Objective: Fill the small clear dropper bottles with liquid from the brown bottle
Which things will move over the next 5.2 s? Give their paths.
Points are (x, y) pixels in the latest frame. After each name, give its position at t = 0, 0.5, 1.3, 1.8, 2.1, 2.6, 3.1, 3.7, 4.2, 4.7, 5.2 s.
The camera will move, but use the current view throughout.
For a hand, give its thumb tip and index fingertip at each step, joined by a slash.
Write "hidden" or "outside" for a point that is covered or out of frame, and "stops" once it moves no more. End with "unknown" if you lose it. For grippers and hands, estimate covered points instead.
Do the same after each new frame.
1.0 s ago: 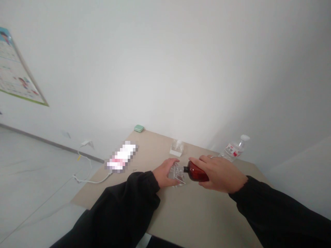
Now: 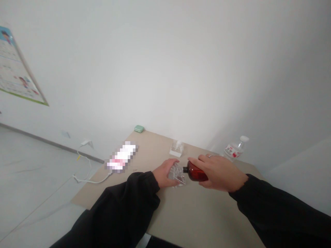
brown bottle: (199, 171) (198, 171) (196, 170) (196, 170) (197, 171) (204, 170) (198, 160) stops
right hand: (202, 179)/(190, 161) (203, 178)/(189, 161) (202, 176)/(190, 162) (202, 176)/(189, 162) (201, 178)/(189, 161) (198, 174)/(200, 153) (193, 160)/(204, 149) (191, 160)/(201, 150) (219, 169)/(216, 163) (212, 174)/(208, 166) (225, 179)/(223, 170)

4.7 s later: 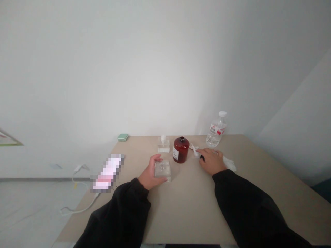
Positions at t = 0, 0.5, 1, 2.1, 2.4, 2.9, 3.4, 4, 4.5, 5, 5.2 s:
crumpled white tissue: (230, 163) (225, 159) (222, 155) (157, 162) (161, 166) (201, 151) (220, 159) stops
white dropper cap: (195, 152) (195, 152) (195, 152) (195, 152) (195, 152) (195, 152) (194, 153) (210, 147) (169, 157) (163, 162) (163, 162)
right hand: (202, 157)/(197, 151) (216, 158)/(213, 150) (224, 159)/(217, 152) (158, 176)/(158, 177) (165, 182)/(158, 179) (201, 160)/(196, 156) (195, 158)/(193, 154) (206, 152)/(206, 143) (166, 160)/(165, 155) (162, 165)/(160, 162) (160, 166)/(162, 162)

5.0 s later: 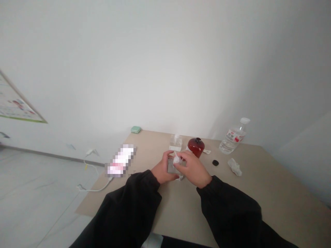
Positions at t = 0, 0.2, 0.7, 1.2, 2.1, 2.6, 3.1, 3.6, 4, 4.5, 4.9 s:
small clear square bottle: (174, 167) (173, 167) (175, 167) (175, 168) (175, 168) (175, 168) (174, 168) (174, 169) (175, 167) (176, 167) (180, 174)
left hand: (178, 178)/(173, 151) (178, 178)/(173, 152) (179, 178)/(172, 152) (180, 178)/(172, 152) (180, 178)/(173, 152) (180, 179)/(172, 152) (180, 179)/(173, 152) (180, 179)/(173, 153) (181, 177)/(174, 152) (180, 169)/(173, 152) (182, 181)/(177, 163)
right hand: (176, 163)/(175, 159) (174, 164)/(175, 160) (182, 162)/(178, 162) (184, 164)/(181, 165) (185, 158)/(180, 162) (179, 165)/(172, 159) (177, 165)/(172, 159) (175, 166)/(172, 159) (175, 164)/(172, 159) (178, 163)/(174, 158) (178, 166)/(180, 154)

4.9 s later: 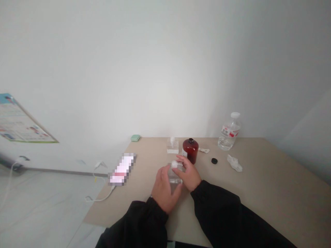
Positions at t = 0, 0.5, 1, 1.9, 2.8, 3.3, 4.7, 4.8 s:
brown bottle: (190, 150) (190, 150) (190, 150) (190, 150) (190, 150) (190, 150) (184, 173) (184, 176)
small clear square bottle: (175, 176) (174, 181) (174, 181) (159, 149) (163, 146) stops
crumpled white tissue: (234, 163) (234, 163) (234, 163) (234, 163) (234, 163) (234, 163) (203, 152) (200, 151)
white dropper cap: (174, 165) hidden hidden hidden hidden (164, 139) stops
left hand: (178, 182)/(171, 166) (172, 175)/(178, 168) (172, 176)/(173, 177) (159, 142)/(158, 143) (162, 139)/(163, 140) (163, 142)/(164, 136) (187, 171)/(182, 152) (187, 175)/(186, 156)
right hand: (173, 168)/(175, 156) (175, 170)/(174, 156) (180, 170)/(175, 156) (179, 168)/(174, 162) (177, 169)/(172, 166) (177, 168)/(172, 168) unknown

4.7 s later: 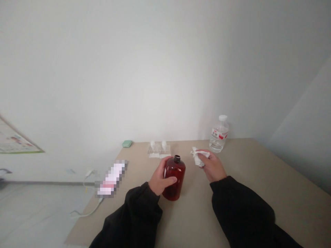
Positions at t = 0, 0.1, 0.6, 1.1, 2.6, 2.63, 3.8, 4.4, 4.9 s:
brown bottle: (174, 179) (173, 182) (171, 194) (169, 194) (168, 171) (169, 171) (173, 173) stops
crumpled white tissue: (193, 156) (190, 155) (188, 168) (186, 174) hidden hidden (211, 160) stops
black screw cap: (206, 164) (206, 164) (206, 164) (206, 164) (207, 162) (207, 163) (185, 167) (188, 170) (188, 170)
left hand: (176, 177)/(172, 157) (176, 182)/(176, 161) (172, 180)/(183, 174) (170, 176)/(182, 177) (171, 172)/(162, 154) (172, 173)/(162, 155) (179, 183)/(173, 161) (180, 184)/(177, 164) (179, 182)/(180, 167)

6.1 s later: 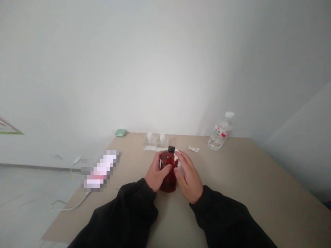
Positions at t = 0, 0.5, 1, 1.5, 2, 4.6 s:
brown bottle: (168, 171) (169, 182) (170, 199) (167, 168) (169, 168) (161, 162)
crumpled white tissue: (178, 160) (184, 161) (178, 180) (175, 160) (179, 163) (175, 163)
black screw cap: (171, 149) (176, 156) (171, 150) (166, 145) (164, 150) (151, 142)
left hand: (171, 164)/(168, 153) (167, 168)/(174, 159) (174, 184)/(178, 171) (163, 157)/(168, 152) (171, 167)/(164, 150) (156, 152)/(150, 146)
right hand: (176, 168)/(173, 153) (190, 160)/(175, 156) (190, 185)/(170, 177) (173, 178)/(176, 155) (178, 171)/(177, 153) (175, 169)/(169, 156)

